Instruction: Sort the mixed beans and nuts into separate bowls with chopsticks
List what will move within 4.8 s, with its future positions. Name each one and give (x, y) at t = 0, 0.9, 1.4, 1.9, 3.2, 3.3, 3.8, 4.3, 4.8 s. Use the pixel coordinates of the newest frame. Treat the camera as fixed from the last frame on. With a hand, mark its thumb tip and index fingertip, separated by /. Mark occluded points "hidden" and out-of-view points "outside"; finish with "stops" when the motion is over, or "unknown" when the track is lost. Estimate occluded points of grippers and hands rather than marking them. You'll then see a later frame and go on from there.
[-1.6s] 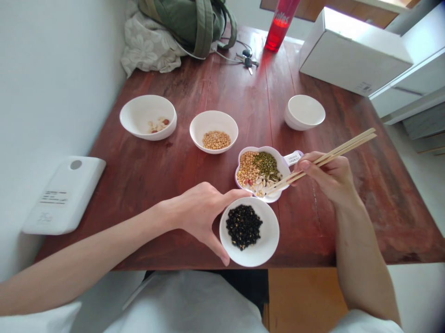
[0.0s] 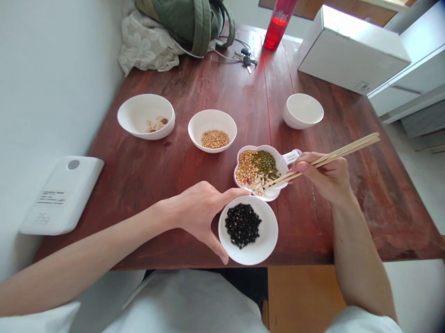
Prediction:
pair of wooden chopsticks: (320, 162) (328, 157) (318, 160) (319, 160) (319, 163) (319, 163) (327, 162) (336, 157) (322, 160)
right hand: (296, 167)/(292, 171) (309, 157)/(305, 165) (297, 163)/(294, 166) (298, 163)/(291, 169) (297, 165)/(293, 170) (297, 165)/(294, 170) (308, 164)/(302, 170) (316, 157)/(311, 164) (297, 165)/(293, 166)

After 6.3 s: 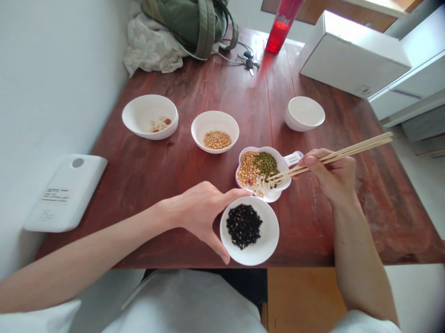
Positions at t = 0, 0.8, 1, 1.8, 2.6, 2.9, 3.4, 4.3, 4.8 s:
pair of wooden chopsticks: (327, 159) (326, 159) (327, 159) (323, 160) (323, 162) (322, 161) (319, 160) (330, 172) (318, 160)
right hand: (304, 159)/(298, 165) (304, 159)/(298, 165) (305, 158)/(300, 168) (301, 161)/(295, 167) (301, 162)/(297, 167) (302, 161)/(296, 169) (299, 160)/(294, 169) (321, 170)/(311, 178) (298, 158)/(288, 169)

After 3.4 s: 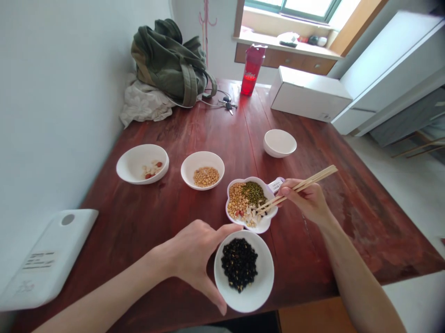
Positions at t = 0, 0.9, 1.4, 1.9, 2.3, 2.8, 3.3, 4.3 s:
pair of wooden chopsticks: (297, 189) (306, 201) (296, 189) (296, 189) (298, 188) (297, 189) (297, 189) (308, 191)
right hand: (281, 191)/(279, 198) (299, 200)/(292, 207) (279, 189)/(273, 199) (278, 191)/(273, 198) (280, 189)/(275, 198) (280, 189)/(276, 199) (279, 190)/(275, 200) (290, 191)/(287, 201)

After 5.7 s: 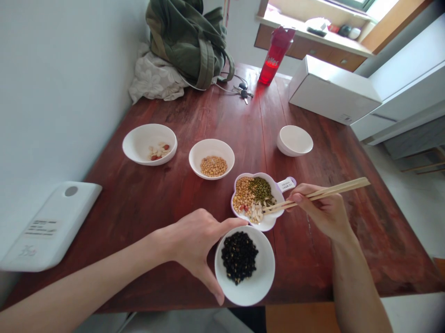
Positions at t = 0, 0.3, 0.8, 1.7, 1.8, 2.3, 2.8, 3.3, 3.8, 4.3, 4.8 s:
pair of wooden chopsticks: (315, 195) (317, 197) (318, 196) (317, 196) (318, 196) (317, 196) (322, 197) (315, 197) (314, 198) (316, 202) (328, 202)
right hand: (292, 195)/(289, 206) (293, 197)/(290, 208) (293, 195)/(290, 206) (294, 194)/(290, 205) (293, 194)/(291, 206) (292, 195)/(288, 206) (300, 195)/(294, 204) (292, 196)/(290, 207) (291, 198)/(286, 208) (289, 200)/(287, 210) (307, 202)/(301, 209)

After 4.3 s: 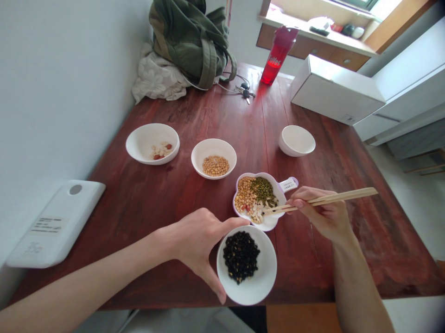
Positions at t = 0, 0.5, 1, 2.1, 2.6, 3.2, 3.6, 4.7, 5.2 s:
pair of wooden chopsticks: (318, 202) (331, 202) (335, 191) (320, 192) (328, 192) (334, 192) (325, 192) (323, 191) (339, 197)
right hand: (292, 200)/(289, 210) (309, 202)/(303, 209) (315, 189)/(313, 194) (300, 190)/(296, 198) (308, 189)/(305, 196) (312, 190)/(309, 195) (303, 189)/(301, 197) (301, 190)/(299, 199) (326, 193)/(319, 199)

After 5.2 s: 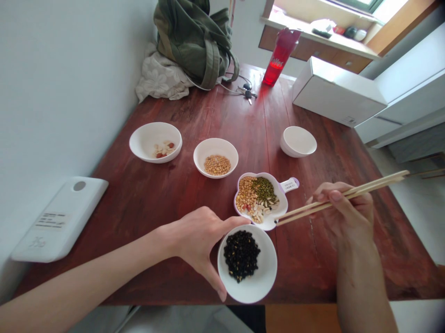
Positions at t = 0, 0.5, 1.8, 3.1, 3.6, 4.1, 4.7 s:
pair of wooden chopsticks: (341, 197) (326, 192) (326, 208) (336, 181) (324, 179) (331, 176) (324, 206)
white bowl of black beans: (248, 263) (248, 263) (248, 263) (248, 263) (247, 264) (258, 146) (253, 137)
left hand: (227, 305)/(251, 224) (226, 308)/(251, 222) (228, 304)/(251, 223) (226, 314)/(258, 229) (231, 305)/(258, 230) (256, 175)/(257, 121) (256, 154)/(256, 122)
right hand: (328, 193)/(321, 199) (308, 190)/(304, 198) (318, 209)/(306, 214) (345, 172)/(332, 175) (334, 169)/(324, 174) (339, 170)/(329, 173) (325, 189)/(318, 200)

